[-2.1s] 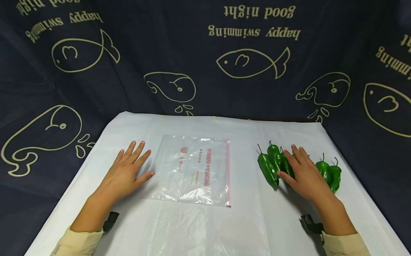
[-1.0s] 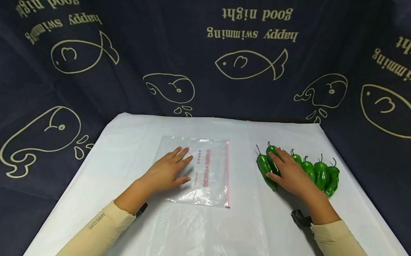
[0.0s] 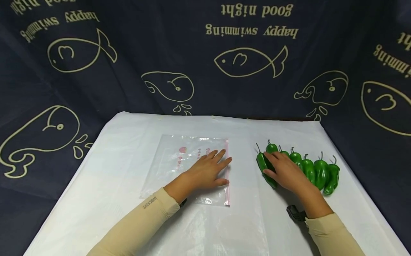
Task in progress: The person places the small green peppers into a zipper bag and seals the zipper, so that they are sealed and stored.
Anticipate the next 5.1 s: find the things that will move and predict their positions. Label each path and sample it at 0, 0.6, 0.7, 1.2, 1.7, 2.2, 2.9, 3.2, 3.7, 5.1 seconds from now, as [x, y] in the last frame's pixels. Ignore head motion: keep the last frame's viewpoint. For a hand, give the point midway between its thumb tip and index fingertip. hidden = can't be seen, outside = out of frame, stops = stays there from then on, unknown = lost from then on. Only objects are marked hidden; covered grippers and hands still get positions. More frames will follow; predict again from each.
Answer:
left hand: [231, 171] [233, 167] [233, 167] [232, 168] [232, 168] [227, 167] [224, 167] [223, 165] [221, 165] [224, 163]

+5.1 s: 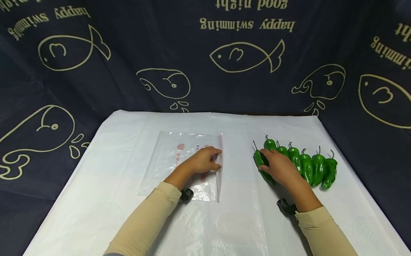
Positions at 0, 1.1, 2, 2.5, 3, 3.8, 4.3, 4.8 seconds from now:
right hand: [262, 160] [261, 160] [257, 157] [235, 160] [226, 161] [226, 165] stops

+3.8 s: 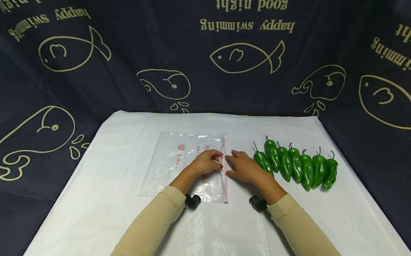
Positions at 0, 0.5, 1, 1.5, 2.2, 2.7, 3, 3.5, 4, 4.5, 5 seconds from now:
left hand: [223, 162] [224, 163] [220, 160] [214, 153] [204, 146] [214, 154] stops

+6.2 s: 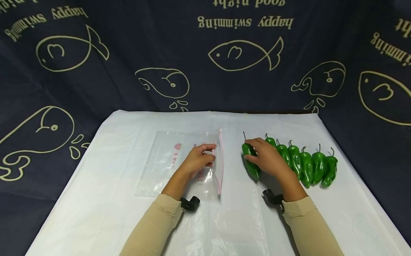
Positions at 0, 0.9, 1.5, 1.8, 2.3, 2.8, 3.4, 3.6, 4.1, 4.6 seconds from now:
small green pepper: [251, 161] [225, 158] [223, 162] [222, 164] [219, 164] stops
right hand: [246, 150] [222, 146] [220, 150] [220, 152] [222, 156] [220, 156] [228, 151] [235, 148] [258, 141] [269, 142]

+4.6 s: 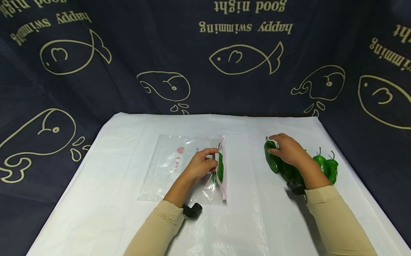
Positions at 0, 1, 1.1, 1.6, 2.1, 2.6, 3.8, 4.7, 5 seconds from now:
small green pepper: [272, 156] [271, 157] [271, 157] [272, 157] [271, 157] [268, 156] [259, 154] [243, 156] [239, 158]
right hand: [270, 145] [269, 146] [269, 146] [268, 147] [267, 147] [262, 147] [254, 144] [240, 145] [236, 147]

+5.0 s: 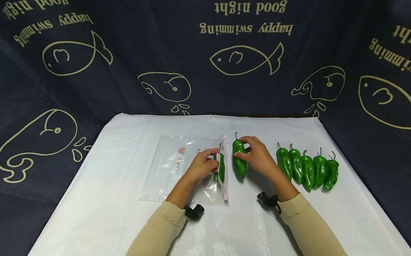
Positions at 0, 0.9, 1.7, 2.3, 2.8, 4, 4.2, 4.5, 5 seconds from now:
small green pepper: [240, 159] [228, 166] [226, 168] [225, 169] [224, 169] [222, 168] [220, 168] stops
right hand: [237, 147] [226, 155] [227, 156] [224, 157] [224, 158] stops

